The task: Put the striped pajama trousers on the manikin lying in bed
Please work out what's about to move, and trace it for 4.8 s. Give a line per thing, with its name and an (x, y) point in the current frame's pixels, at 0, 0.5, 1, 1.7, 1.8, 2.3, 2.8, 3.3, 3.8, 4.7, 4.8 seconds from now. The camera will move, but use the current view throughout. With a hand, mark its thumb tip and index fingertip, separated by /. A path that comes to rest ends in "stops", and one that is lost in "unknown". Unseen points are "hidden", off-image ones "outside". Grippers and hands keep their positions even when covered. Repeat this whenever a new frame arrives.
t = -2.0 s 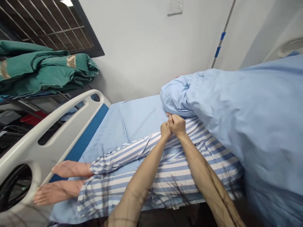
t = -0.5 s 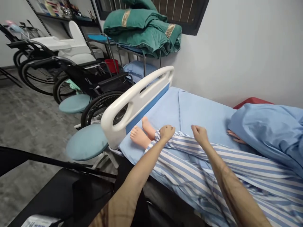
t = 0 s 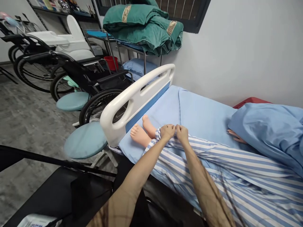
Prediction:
blue and white striped pajama trousers: (220, 169) (223, 170) (218, 170) (221, 170) (218, 171) (215, 168) (218, 170) (216, 169) (217, 171) (214, 172) (214, 172)
left hand: (173, 127)/(172, 130) (176, 112)/(176, 123) (178, 123)/(180, 132) (180, 125)/(179, 134) (180, 124)/(179, 132) (187, 123)/(187, 131) (187, 127)/(186, 132) (187, 127)/(186, 133) (198, 124)/(198, 131) (196, 129)/(195, 134) (197, 129)/(196, 135)
right hand: (177, 126)/(177, 133) (181, 125)/(180, 132) (181, 124)/(178, 131) (188, 127)/(188, 134) (189, 126)/(189, 134) (191, 126)/(188, 133) (202, 121)/(200, 130) (199, 130)/(197, 137) (204, 130)/(200, 136) (224, 132)/(222, 140) (222, 135)/(218, 142)

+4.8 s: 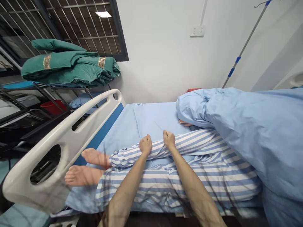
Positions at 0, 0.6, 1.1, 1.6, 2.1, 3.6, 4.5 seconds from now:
left hand: (148, 135)/(151, 141) (159, 126)/(162, 132) (163, 134)/(165, 139) (164, 136)/(166, 141) (172, 124)/(174, 130) (186, 119)/(187, 124) (187, 129)/(187, 134)
right hand: (165, 130)/(166, 137) (168, 129)/(167, 137) (167, 126)/(168, 133) (177, 127)/(177, 133) (181, 125)/(180, 132) (191, 124)/(190, 130) (199, 115)/(197, 122)

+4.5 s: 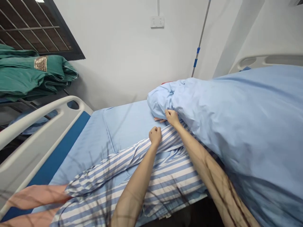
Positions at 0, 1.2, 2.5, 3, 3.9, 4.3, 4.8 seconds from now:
blue and white striped pajama trousers: (147, 167) (142, 176) (137, 180) (136, 183) (139, 183) (140, 181) (140, 181)
left hand: (158, 128)/(158, 133) (82, 192)/(81, 204) (78, 194)/(80, 204) (87, 190)/(91, 199) (91, 189)/(90, 205) (106, 183)/(107, 195) (109, 182)/(107, 196)
right hand: (165, 111)/(165, 118) (148, 131)/(152, 137) (81, 197)/(80, 207) (75, 195)/(82, 208) (105, 184)/(103, 198) (106, 182)/(106, 194) (121, 180)/(123, 194)

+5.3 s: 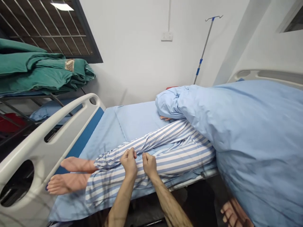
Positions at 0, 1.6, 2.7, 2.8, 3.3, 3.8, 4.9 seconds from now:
left hand: (133, 148)/(133, 157) (165, 146)/(166, 154) (168, 149)/(170, 158) (168, 148)/(170, 158) (186, 137)/(186, 147) (187, 143)/(188, 150) (113, 142)/(112, 151)
right hand: (144, 153)/(144, 162) (170, 146)/(171, 154) (184, 141)/(184, 149) (184, 141)/(183, 148) (188, 140)/(188, 148) (190, 141)/(190, 148) (198, 138)/(200, 146)

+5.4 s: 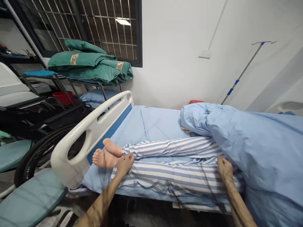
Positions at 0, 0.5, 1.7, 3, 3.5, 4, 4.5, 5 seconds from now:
left hand: (132, 155)/(131, 159) (129, 157)/(130, 157) (135, 154)/(136, 159) (142, 155)/(145, 161) (144, 155)/(145, 159) (147, 154)/(146, 161) (149, 155)/(149, 160) (151, 155)/(150, 162)
right hand: (217, 154)/(218, 162) (130, 153)/(129, 161) (138, 153)/(137, 161) (145, 152)/(144, 160) (149, 153)/(149, 161) (150, 155)/(148, 163) (150, 155)/(150, 163) (161, 152)/(163, 162)

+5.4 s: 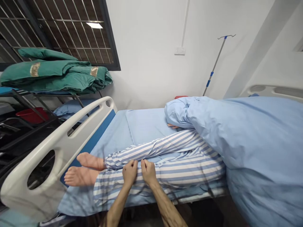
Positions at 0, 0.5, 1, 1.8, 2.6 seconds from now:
left hand: (136, 161)/(134, 169) (144, 155)/(143, 164) (145, 159)/(144, 167) (149, 152)/(150, 163) (166, 157)/(166, 166)
right hand: (142, 161)/(142, 170) (149, 157)/(147, 166) (150, 155)/(150, 164) (165, 155)/(166, 163) (173, 153)/(175, 162)

